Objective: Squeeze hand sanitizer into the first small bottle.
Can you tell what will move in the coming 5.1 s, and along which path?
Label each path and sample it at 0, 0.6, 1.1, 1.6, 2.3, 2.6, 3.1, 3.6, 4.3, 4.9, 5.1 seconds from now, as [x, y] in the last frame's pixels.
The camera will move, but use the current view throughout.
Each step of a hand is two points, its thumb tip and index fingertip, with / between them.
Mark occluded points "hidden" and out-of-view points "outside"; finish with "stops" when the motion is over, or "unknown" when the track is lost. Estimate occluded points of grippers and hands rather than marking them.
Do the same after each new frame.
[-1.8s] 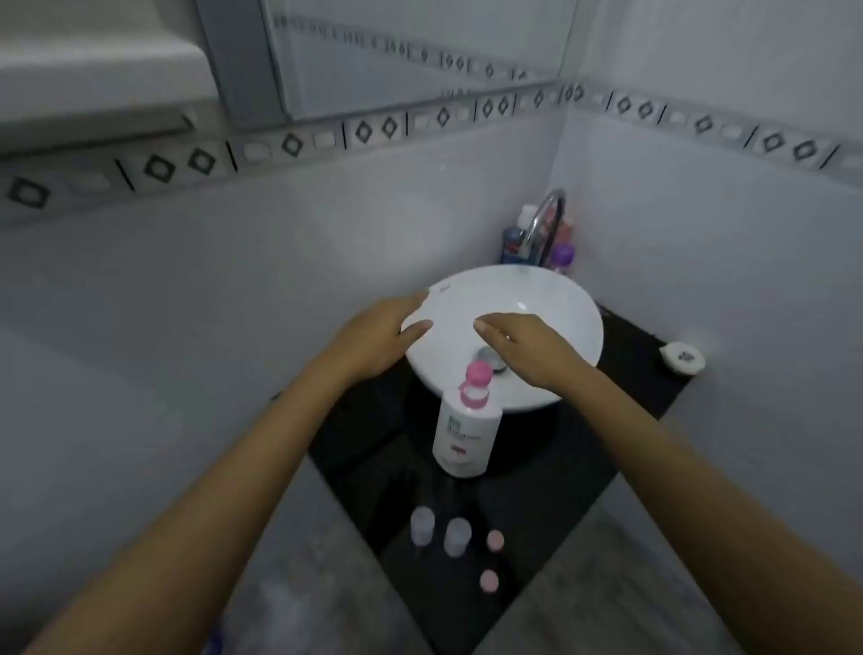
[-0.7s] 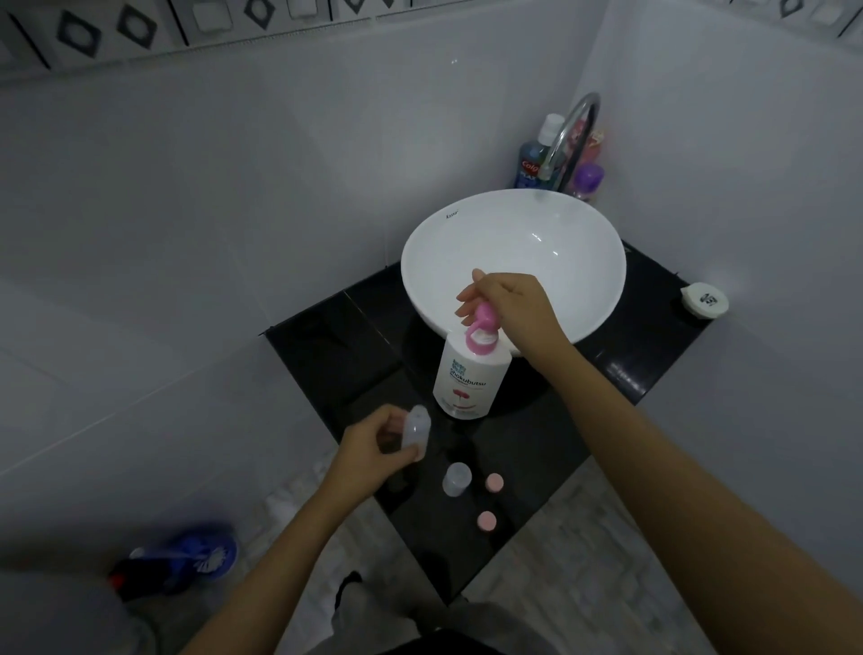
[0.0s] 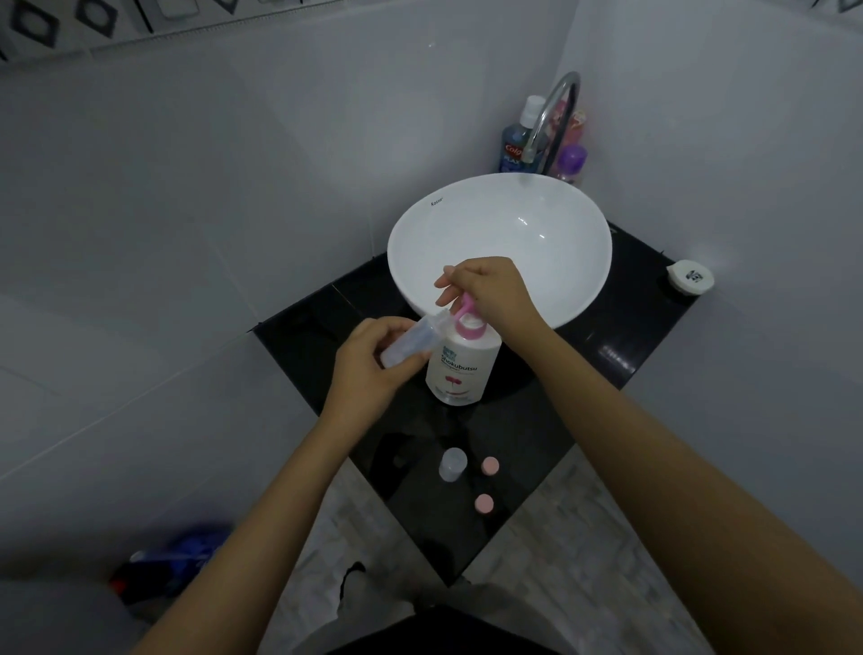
right hand: [449, 269]/[439, 289] [449, 268]/[438, 287] [445, 266]/[436, 299] [450, 279]/[432, 308] [445, 282]/[431, 306] [450, 267]/[436, 292] [450, 275]/[436, 301] [456, 282]/[440, 303] [456, 271]/[440, 295] [456, 264]/[443, 291] [456, 268]/[438, 297]

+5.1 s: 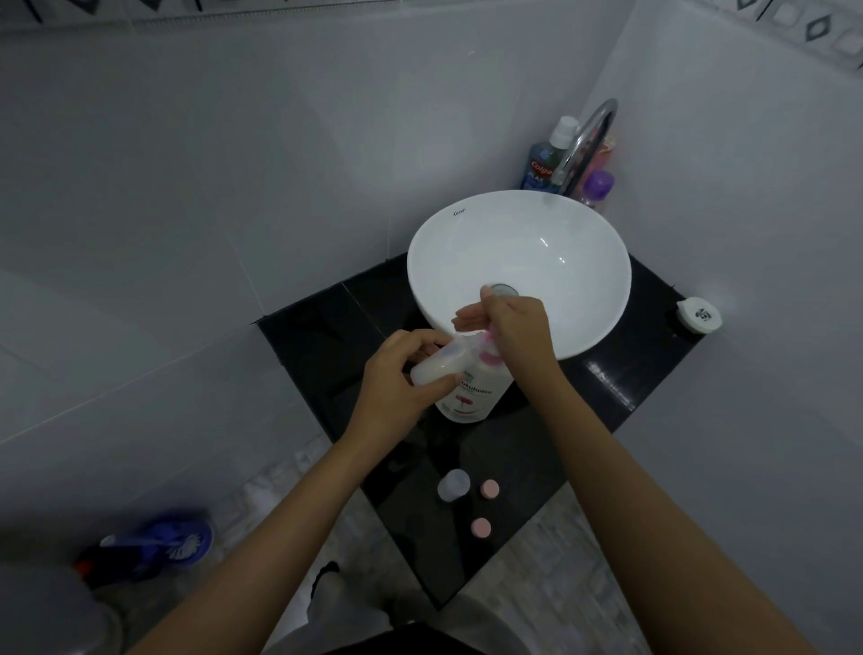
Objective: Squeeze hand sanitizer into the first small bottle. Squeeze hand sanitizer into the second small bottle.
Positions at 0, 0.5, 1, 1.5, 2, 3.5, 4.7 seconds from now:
small clear plastic bottle: [444, 361] [442, 360] [440, 365] [441, 363] [445, 360] hidden [412, 475]
small clear plastic bottle: [453, 485] [453, 485] [453, 485] [453, 485] [453, 485] [456, 485] [450, 353]
left hand: [460, 373]/[453, 338] [459, 372]/[453, 339] [457, 379]/[452, 347] [460, 376]/[455, 346] [459, 376]/[453, 344] [464, 494]/[461, 466] [467, 360]/[461, 331]
right hand: [484, 290]/[461, 316] [482, 283]/[461, 306] [482, 299]/[456, 319] [481, 297]/[457, 317] [481, 284]/[469, 302] [499, 294]/[479, 322] [483, 293]/[462, 316]

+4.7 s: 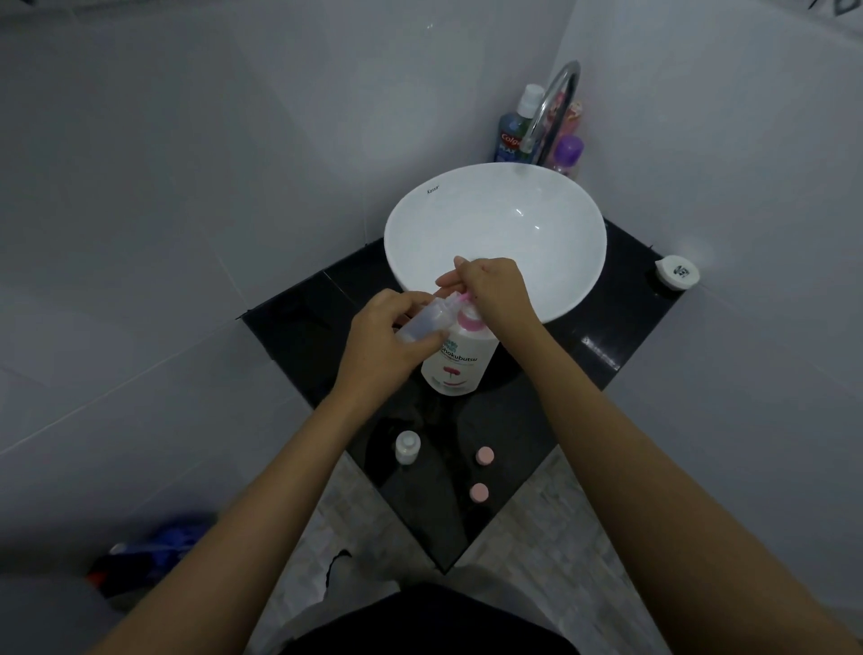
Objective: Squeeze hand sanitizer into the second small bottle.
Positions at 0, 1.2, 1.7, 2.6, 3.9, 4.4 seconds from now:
right hand: [458, 261]/[439, 286] [449, 256]/[433, 280] [449, 276]/[431, 297] [459, 262]/[440, 284] stops

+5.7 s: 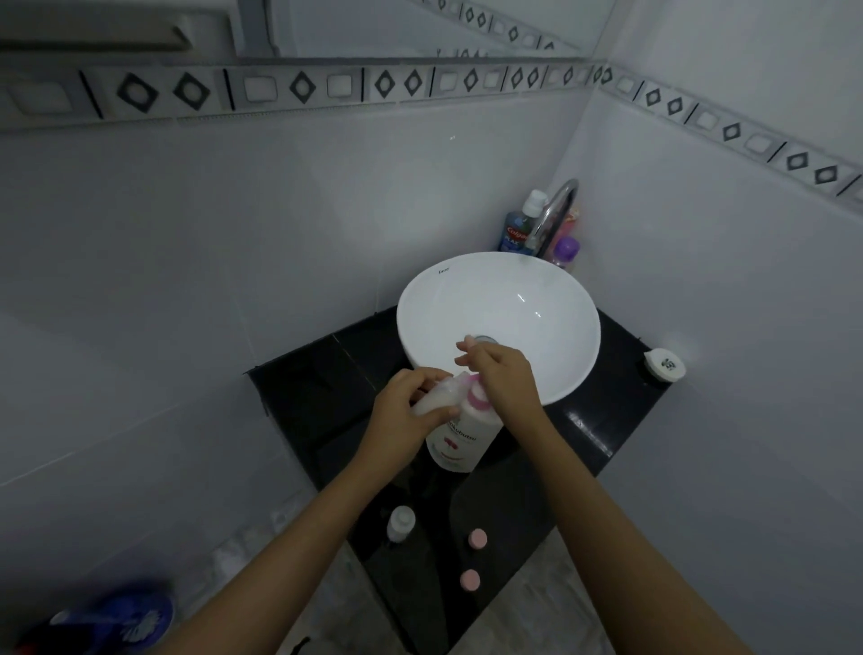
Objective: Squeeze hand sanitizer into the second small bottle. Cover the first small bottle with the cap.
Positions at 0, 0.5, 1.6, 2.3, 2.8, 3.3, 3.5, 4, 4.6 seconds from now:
small clear plastic bottle: [441, 397] [437, 396] [411, 456] [423, 526] [448, 517] [459, 525] stops
small pink cap: [469, 579] [469, 579] [469, 579] [474, 560] [497, 512] [514, 528] stops
left hand: [458, 406]/[450, 376] [453, 405]/[448, 379] [425, 469]/[423, 442] [442, 541]/[444, 509] [470, 539]/[475, 492] [485, 551]/[491, 509] [482, 550]/[490, 508] [481, 545]/[487, 501] [485, 548]/[494, 508]
right hand: [466, 338]/[453, 350] [469, 343]/[460, 353] [510, 487]/[517, 480] [468, 556]/[470, 554] [497, 519]/[490, 488] [519, 523]/[510, 499] [510, 518]/[509, 518] [515, 523]/[513, 497] [508, 542]/[508, 512]

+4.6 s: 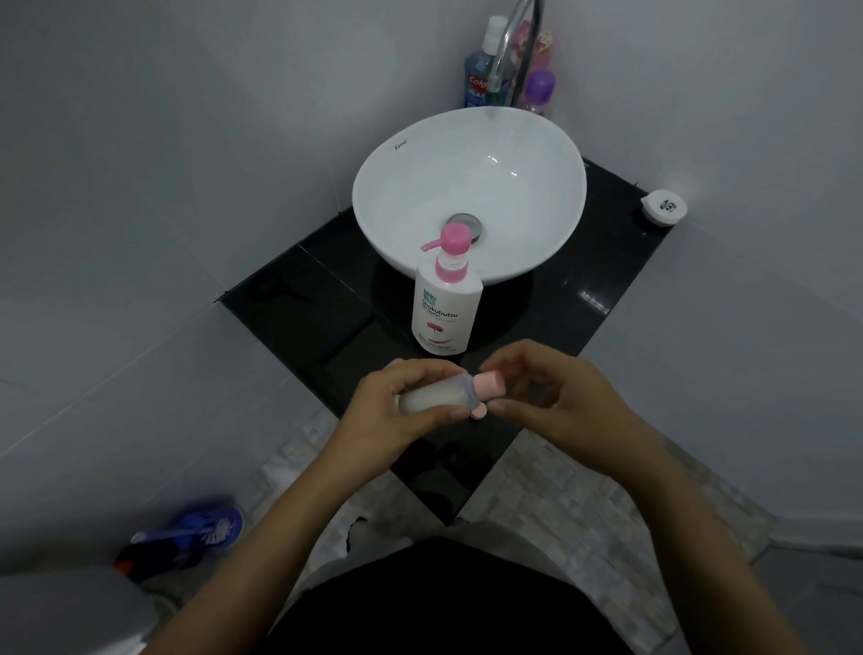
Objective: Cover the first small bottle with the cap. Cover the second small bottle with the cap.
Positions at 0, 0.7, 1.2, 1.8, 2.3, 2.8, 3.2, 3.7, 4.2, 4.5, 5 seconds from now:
small clear plastic bottle: [397, 409] [397, 409] [397, 409] [397, 409] [397, 409] [397, 409] [397, 409] [397, 409] [391, 403] [393, 392] [418, 382]
small clear plastic bottle: [438, 396] [435, 398] [440, 400] [443, 396] [439, 390] [446, 411] [434, 414] stops
small pink cap: [488, 385] [483, 386] [489, 393] [490, 377] [486, 371] [458, 395] [441, 404] stops
small pink cap: [479, 411] [479, 411] [479, 411] [479, 411] [479, 411] [479, 411] [479, 411] [479, 411] [476, 409] [480, 404] [463, 348]
left hand: [465, 411]/[469, 373] [464, 409]/[468, 374] [469, 413]/[474, 381] [464, 404]/[473, 371] [465, 400]/[464, 362] [411, 400]/[405, 363] [382, 422]/[379, 393] [402, 433]/[398, 389] [400, 417]/[400, 392] [403, 408]/[398, 372] [438, 395]/[433, 354]
right hand: [483, 400]/[481, 372] [486, 378]/[483, 378] [480, 404]/[472, 379] [484, 381]/[477, 367] [482, 367]/[477, 367] [451, 399]/[450, 379] [437, 407]/[434, 390] [476, 417]/[481, 379] [469, 416]/[477, 389] [477, 401]/[481, 398] [471, 359]/[461, 326]

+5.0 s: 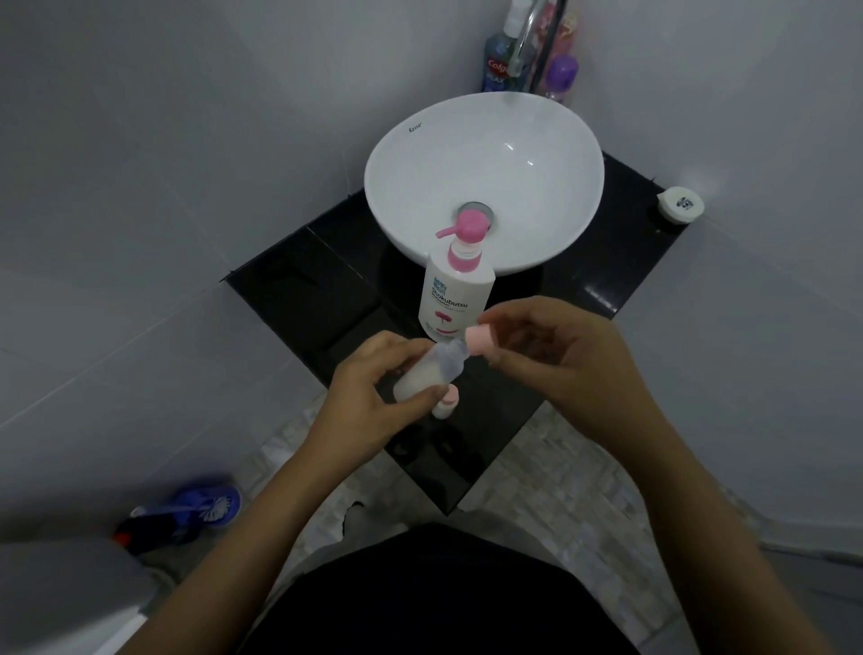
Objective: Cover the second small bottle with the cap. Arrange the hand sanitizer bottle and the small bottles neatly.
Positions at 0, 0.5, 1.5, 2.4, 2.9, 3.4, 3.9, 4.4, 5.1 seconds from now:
small clear plastic bottle: [429, 371] [431, 389] [438, 388] [439, 382] [439, 390] [429, 395] [409, 397] stops
small pink cap: [479, 339] [474, 372] [487, 370] [492, 364] [482, 358] [472, 369] [412, 379] [412, 388] [410, 387]
left hand: [448, 386]/[444, 344] [454, 402]/[462, 354] [460, 403]/[469, 358] [463, 394]/[470, 352] [464, 399]/[465, 363] [453, 410]/[453, 367] [415, 406]/[416, 368] [411, 411]/[415, 384] [423, 302]/[422, 253]
right hand: [484, 350]/[475, 316] [470, 363]/[468, 359] [482, 363]/[485, 354] [495, 361]/[482, 347] [487, 353]/[472, 345] [468, 364]/[463, 368] [480, 362]/[487, 338] [506, 377]/[506, 367] [485, 308]/[502, 272]

